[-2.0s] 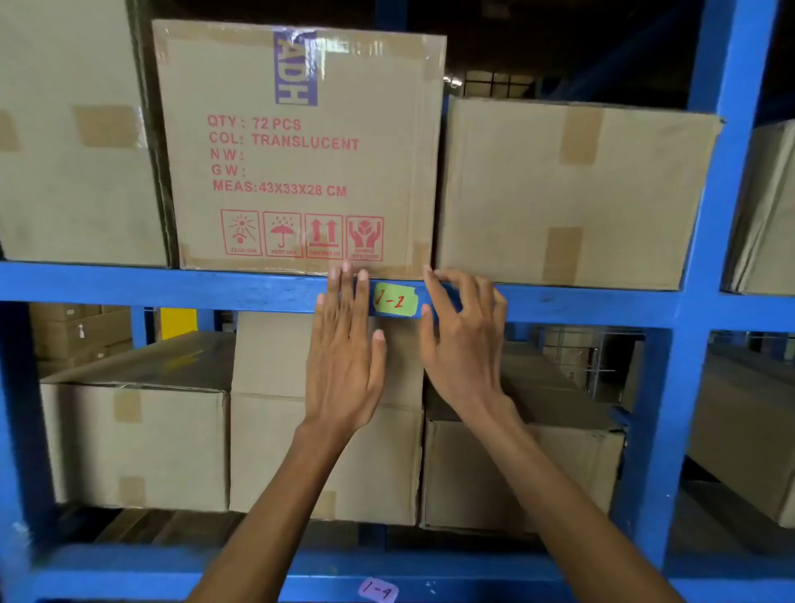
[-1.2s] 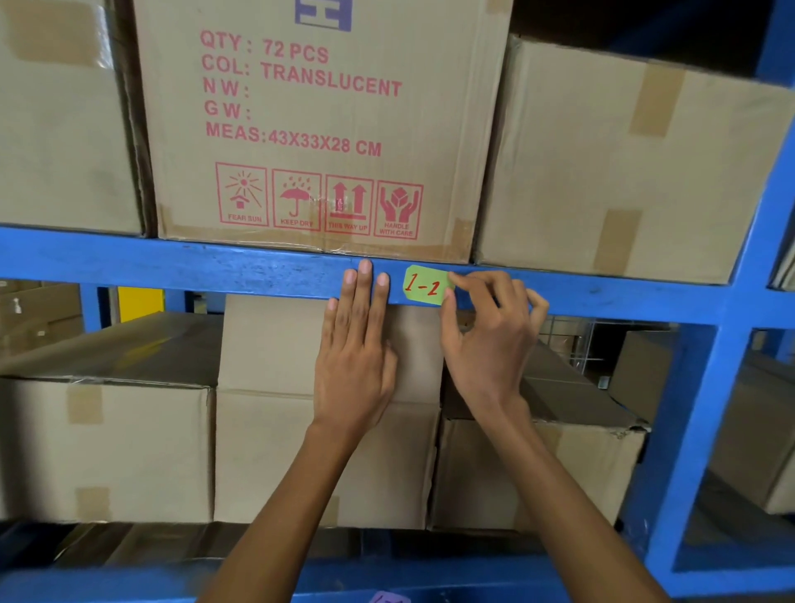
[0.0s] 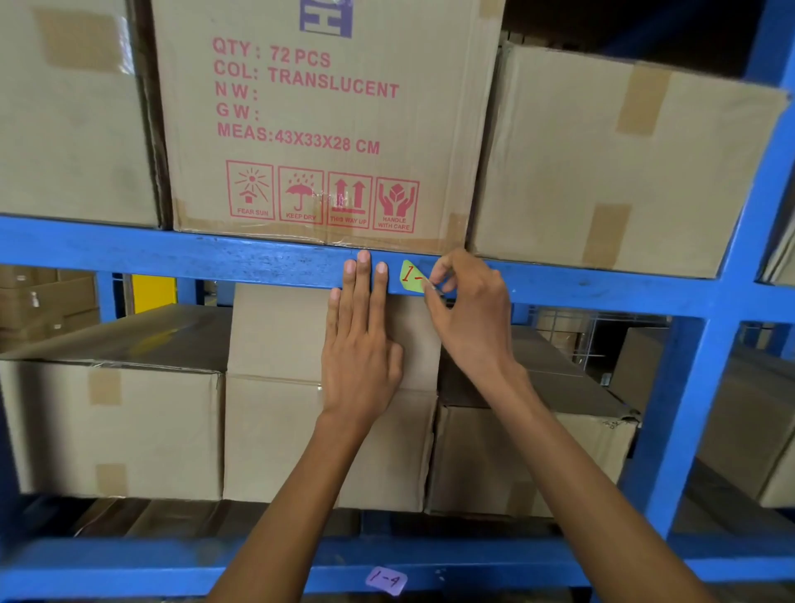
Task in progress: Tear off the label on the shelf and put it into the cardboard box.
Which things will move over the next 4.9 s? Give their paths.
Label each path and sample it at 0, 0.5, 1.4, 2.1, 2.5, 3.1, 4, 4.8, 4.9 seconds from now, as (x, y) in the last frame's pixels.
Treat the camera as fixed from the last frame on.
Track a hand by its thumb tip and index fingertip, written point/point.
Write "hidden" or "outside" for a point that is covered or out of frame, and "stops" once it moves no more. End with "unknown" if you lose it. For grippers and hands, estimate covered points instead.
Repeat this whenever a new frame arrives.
lime green 1-2 label: (414, 277) (541, 266) (781, 481) outside outside outside stops
left hand: (379, 339)/(371, 265) (485, 331)/(445, 262) (716, 463)/(710, 396) outside outside outside outside outside/(338, 572) outside/(339, 567)
right hand: (426, 285)/(436, 276) (562, 272)/(557, 263) outside/(793, 480) outside outside outside outside outside/(410, 591) (405, 598)/(410, 590)

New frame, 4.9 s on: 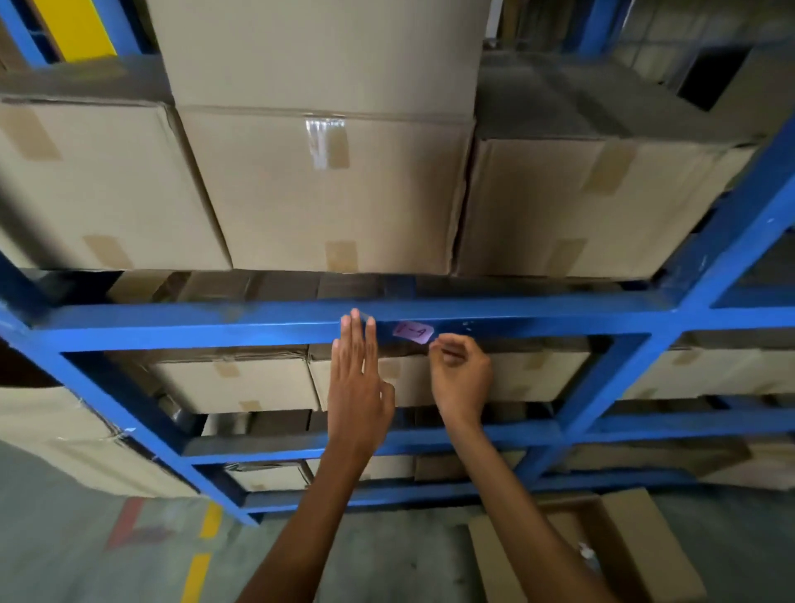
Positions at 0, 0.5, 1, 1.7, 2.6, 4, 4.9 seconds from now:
purple 1-4 label: (414, 332) (415, 331) (411, 332) (588, 354) (713, 417) (539, 566) (727, 561)
left hand: (378, 380)/(364, 321) (377, 382)/(366, 320) (376, 384)/(367, 321) (493, 380)/(442, 327) (645, 389)/(658, 332) (547, 484)/(541, 459) (747, 440)/(753, 375)
right hand: (432, 344)/(437, 338) (424, 339)/(434, 340) (422, 342)/(425, 337) (598, 371)/(602, 372) (710, 422)/(711, 430) (543, 571)/(546, 576) outside

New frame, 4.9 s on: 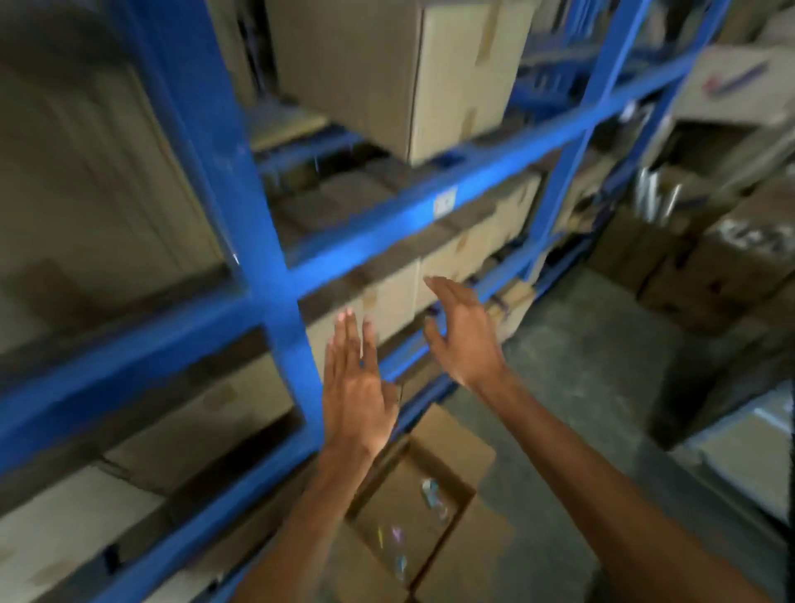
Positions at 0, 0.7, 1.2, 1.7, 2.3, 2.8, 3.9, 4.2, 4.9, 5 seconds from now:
teal 1-3 label: hidden outside outside outside outside outside (332, 62) (367, 320) (396, 528) (392, 527)
left hand: (386, 383)/(362, 317) outside outside outside outside outside (279, 169)/(200, 7) (316, 363)/(295, 288) (349, 485)/(331, 457) (350, 483)/(329, 458)
right hand: (433, 322)/(433, 281) outside outside outside outside outside (351, 45)/(347, 46) (376, 323)/(376, 318) (404, 528)/(404, 528) (400, 523)/(400, 524)

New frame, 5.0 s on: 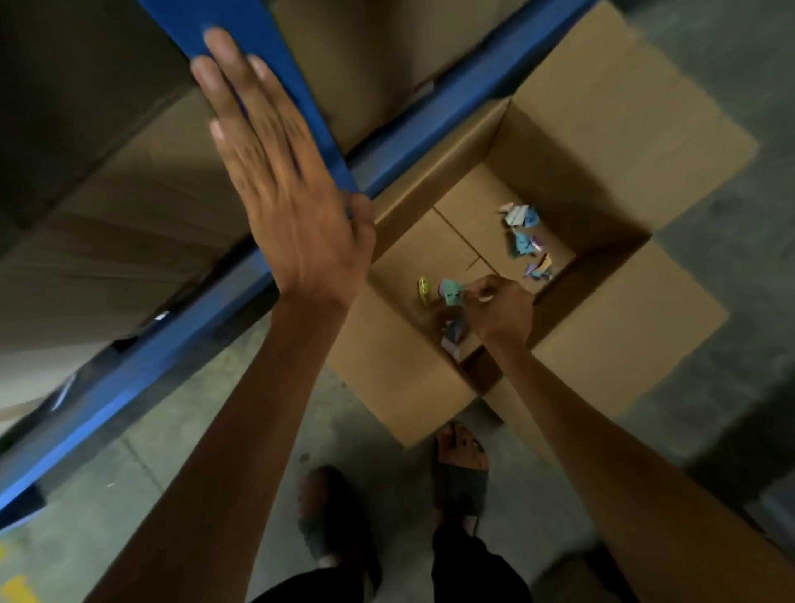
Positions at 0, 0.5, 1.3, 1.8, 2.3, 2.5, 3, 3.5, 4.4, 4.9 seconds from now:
teal 1-3 label: (451, 292) (442, 238) stops
left hand: (349, 192)/(256, 93) (351, 189)/(283, 113) unknown
right hand: (470, 289)/(469, 290) (439, 270)/(448, 258) unknown

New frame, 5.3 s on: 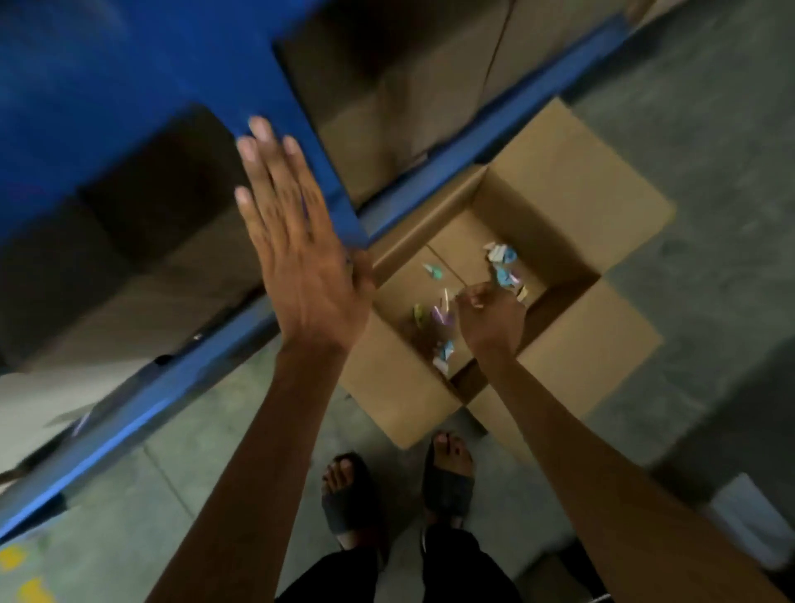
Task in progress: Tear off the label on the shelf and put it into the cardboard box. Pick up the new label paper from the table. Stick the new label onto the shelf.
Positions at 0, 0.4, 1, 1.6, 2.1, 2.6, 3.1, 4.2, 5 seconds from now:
pale beige 1-5 label: (446, 301) (427, 291) (447, 297) hidden hidden hidden hidden hidden hidden
left hand: (349, 250)/(277, 143) (357, 233)/(309, 183) (426, 298)/(404, 202) unknown
right hand: (472, 289)/(468, 296) (440, 296)/(443, 289) (473, 308)/(501, 270) unknown

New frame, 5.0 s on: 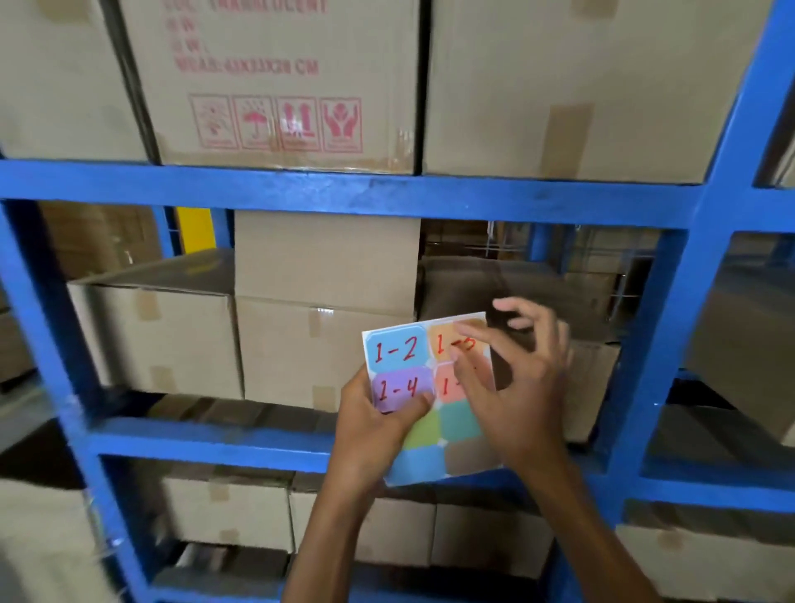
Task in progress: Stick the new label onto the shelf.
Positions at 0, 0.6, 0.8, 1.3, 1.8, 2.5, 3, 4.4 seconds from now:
multicolored numbered label sheet: (435, 400) (399, 377) (379, 373) (350, 375) (350, 388) (322, 357) (317, 354) (304, 350)
light blue 1-2 label: (396, 349) (369, 326) (351, 325) (328, 326) (349, 307) (325, 193) (333, 194) (336, 195)
left hand: (431, 395)/(407, 372) (394, 363)/(377, 343) (375, 359)/(358, 341) (345, 349)/(334, 340) (342, 360)/(337, 362) (311, 328)/(308, 336) (306, 323)/(304, 330) (290, 317)/(288, 324)
right hand: (462, 350)/(463, 324) (395, 318)/(399, 302) (373, 320)/(376, 309) (345, 319)/(345, 323) (352, 302)/(346, 304) (315, 190)/(338, 180) (322, 188)/(344, 180) (330, 191)/(357, 178)

